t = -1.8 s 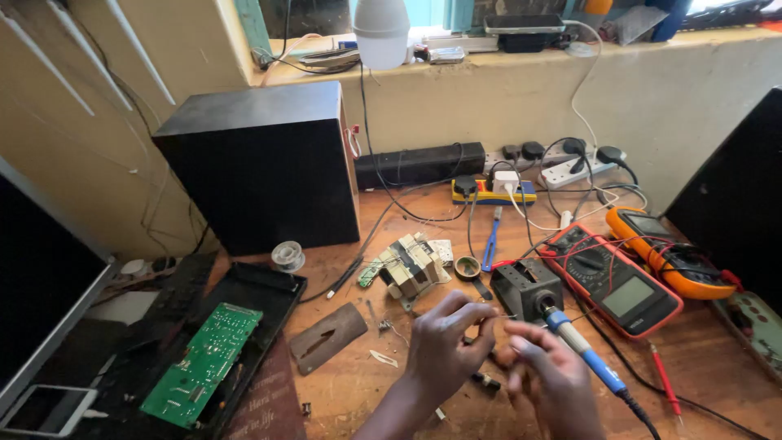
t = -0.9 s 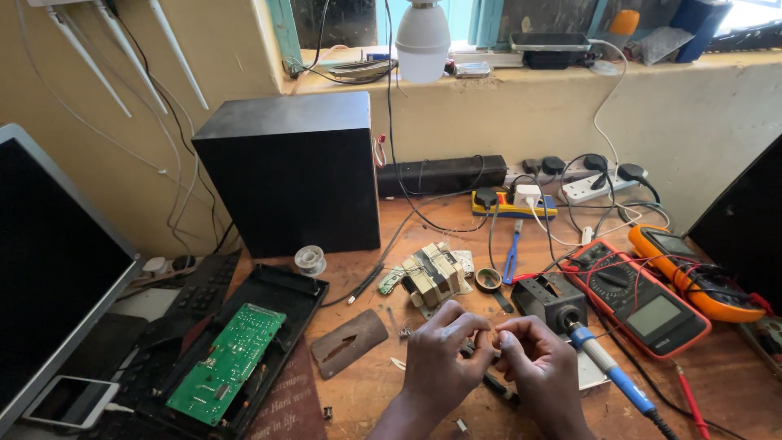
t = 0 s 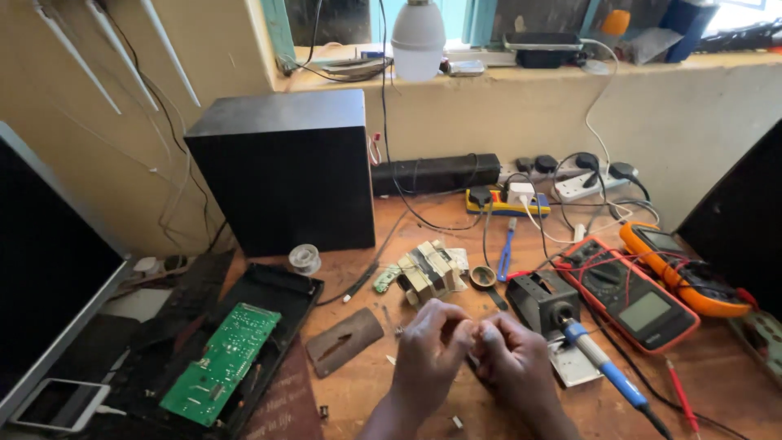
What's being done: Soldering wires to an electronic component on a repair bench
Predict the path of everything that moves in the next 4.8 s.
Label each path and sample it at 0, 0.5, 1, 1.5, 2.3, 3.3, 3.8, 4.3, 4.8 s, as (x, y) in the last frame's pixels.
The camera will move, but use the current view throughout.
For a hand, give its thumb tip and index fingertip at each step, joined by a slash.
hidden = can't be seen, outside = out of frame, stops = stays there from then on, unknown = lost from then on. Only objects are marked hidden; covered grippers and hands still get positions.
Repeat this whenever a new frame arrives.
thin copper wire: (474, 328) (455, 343) (462, 331) (471, 333) (477, 344) (473, 330) (472, 331) (468, 327) (464, 327)
left hand: (467, 322)/(466, 326) (461, 313)/(463, 309) (444, 307)/(447, 303) (461, 318)/(460, 307) (472, 327)/(483, 323) (470, 332)/(479, 321) (464, 320)/(468, 324) (448, 313)/(450, 308) (450, 307)/(448, 291)
right hand: (484, 325)/(481, 351) (459, 350)/(453, 343) (476, 342)/(472, 336) (484, 337)/(485, 344) (483, 358)/(488, 367) (474, 338)/(477, 328) (480, 341)/(480, 348) (483, 332)/(481, 340) (478, 338)/(475, 343)

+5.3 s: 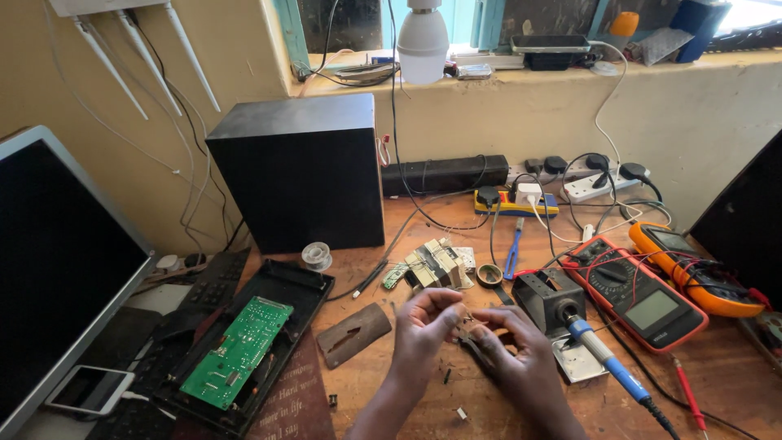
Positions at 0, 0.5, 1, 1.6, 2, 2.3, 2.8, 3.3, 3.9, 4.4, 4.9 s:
solder wire with tangled end: hidden hidden (408, 327) (413, 325) (417, 324) (428, 314) (422, 308) (424, 310) (422, 313) (396, 303) (382, 300)
thin copper wire: (467, 318) (474, 324) (479, 326) (473, 330) (470, 311) (461, 317) (451, 316) (451, 319) (426, 335) (438, 318) (441, 285)
left hand: (462, 308)/(462, 300) (470, 313)/(472, 310) (476, 320)/(476, 325) (448, 300)/(454, 297) (423, 324)/(419, 327) (424, 309)/(419, 317) (425, 312)/(429, 292) (419, 318)/(418, 309) (409, 298)/(414, 297) (389, 291)/(388, 314) (392, 304)/(389, 325)
right hand: (476, 331)/(470, 319) (479, 332)/(474, 342) (476, 335)/(471, 338) (478, 332)/(491, 338) (476, 313)/(478, 321) (468, 322)/(459, 318) (451, 321)/(456, 331) (454, 321)/(457, 325) (423, 344)/(430, 341) (435, 327)/(448, 333) (445, 292)/(452, 292)

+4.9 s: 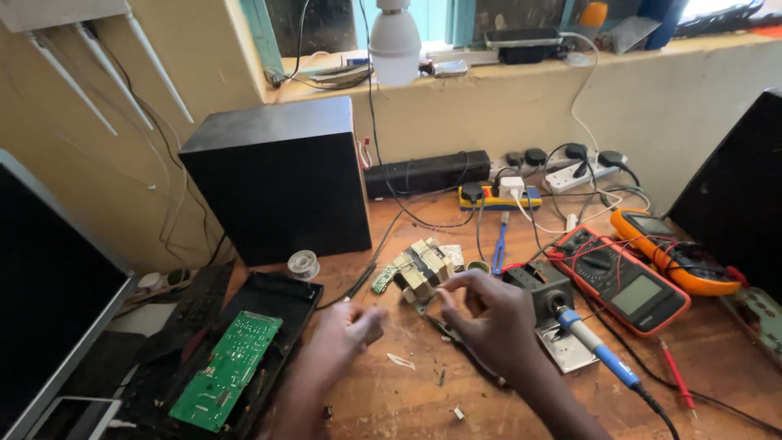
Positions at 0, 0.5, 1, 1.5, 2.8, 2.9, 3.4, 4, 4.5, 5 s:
blue soldering iron: (586, 337) (586, 337) (586, 337) (586, 337) (586, 337) (586, 337) (608, 329) (632, 334) (717, 348) (573, 345)
solder wire with tangled end: (376, 308) (382, 276) (370, 289) (379, 291) (403, 297) (401, 294) (407, 286) (409, 285) (406, 284) (413, 285)
thin copper wire: (435, 290) (397, 292) (432, 286) (439, 283) (458, 291) stops
left hand: (387, 310)/(385, 331) (384, 278)/(399, 277) (398, 280)/(418, 280) (403, 283)/(426, 281) (443, 287)/(458, 285) (440, 286)/(458, 287) (443, 281)/(459, 287) stops
right hand: (440, 296)/(447, 296) (399, 303)/(405, 301) (457, 300)/(448, 298) (454, 289)/(454, 279) (486, 342)/(482, 323) (509, 357)/(498, 344) (616, 342)/(604, 339) (645, 327)/(652, 332) (714, 366)/(711, 378) (573, 339)/(586, 343)

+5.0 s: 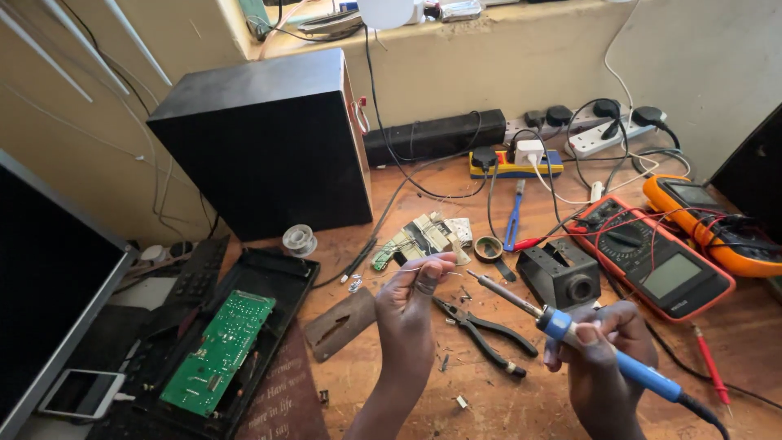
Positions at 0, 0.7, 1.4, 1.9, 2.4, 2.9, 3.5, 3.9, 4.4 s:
blue soldering iron: (583, 342) (579, 343) (577, 343) (577, 343) (574, 348) (557, 358) stops
right hand: (583, 332)/(598, 336) (580, 336)/(593, 340) (580, 335)/(593, 340) (581, 335)/(594, 339) (571, 340)/(591, 344) (553, 352)/(572, 358) (551, 355)/(570, 362) stops

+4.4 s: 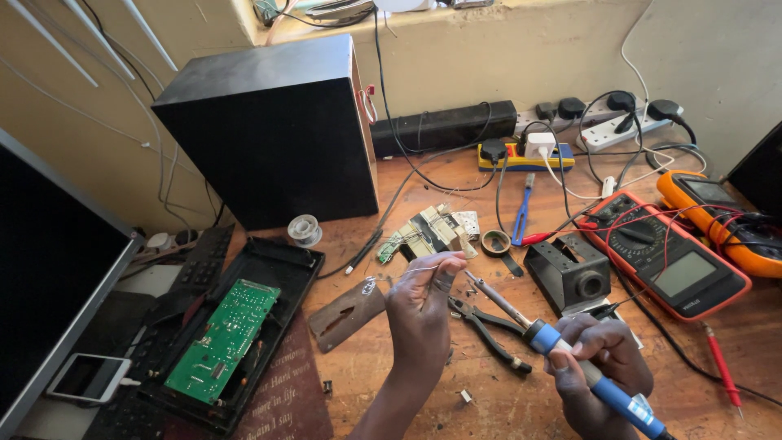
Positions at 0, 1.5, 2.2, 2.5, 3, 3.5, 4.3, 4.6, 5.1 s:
blue soldering iron: (568, 356) (571, 357) (588, 340) (589, 295) (568, 292) (552, 304) (577, 290) (561, 303) (553, 308)
solder wire with tangled end: (408, 271) (411, 274) (410, 278) (428, 297) (443, 295) (440, 290) (401, 280) hidden hidden
thin copper wire: (462, 270) (465, 271) (468, 277) (499, 298) (511, 294) (509, 309) (520, 302) (514, 300) (507, 306)
left hand: (454, 262)/(467, 259) (459, 263)/(471, 262) (459, 268)/(472, 270) (485, 298)/(498, 308) (496, 314)/(508, 332) (480, 305)/(499, 328) (455, 279)/(470, 276) (504, 307)/(511, 293) (510, 309)/(506, 312)
right hand: (561, 353)/(578, 358) (565, 355)/(582, 360) (584, 334)/(602, 334) (572, 302)/(592, 282) (527, 311)/(565, 292) (520, 313)/(550, 300) (536, 301)/(577, 285) (525, 308)/(559, 300) (517, 313)/(551, 302)

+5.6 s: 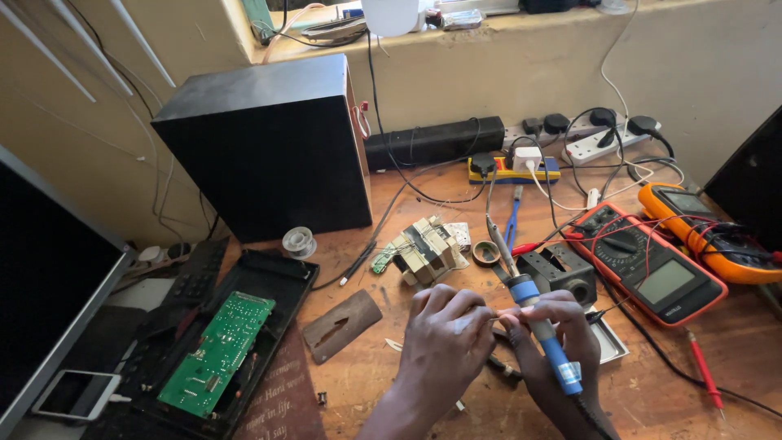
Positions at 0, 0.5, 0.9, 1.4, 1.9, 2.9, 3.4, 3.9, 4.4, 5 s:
blue soldering iron: (536, 317) (536, 316) (550, 311) (586, 305) (558, 317) (565, 321) (560, 310) (558, 313) (557, 314) (594, 366)
solder wire with tangled end: hidden hidden hidden (434, 273) (442, 307) (431, 301) (449, 313) (447, 311) (449, 311) (416, 289)
thin copper wire: (495, 314) (494, 317) (505, 304) (532, 299) (515, 308) (517, 306) (512, 309) (513, 308) (515, 308) (478, 278)
left hand: (494, 317)/(493, 322) (497, 319)/(486, 333) (480, 314)/(480, 302) (415, 287)/(431, 279) (493, 309)/(507, 303) (476, 294)/(489, 285) (495, 302)/(508, 294) (494, 303)/(509, 295) (495, 304)/(509, 294) (459, 279)/(469, 267)
right hand: (507, 320)/(532, 317) (507, 319)/(535, 314) (521, 307)/(545, 302) (553, 298)/(586, 298) (529, 310)/(554, 312) (543, 316)/(565, 318) (519, 321)/(561, 308) (523, 314)/(559, 310) (523, 314)/(558, 309) (591, 372)/(603, 364)

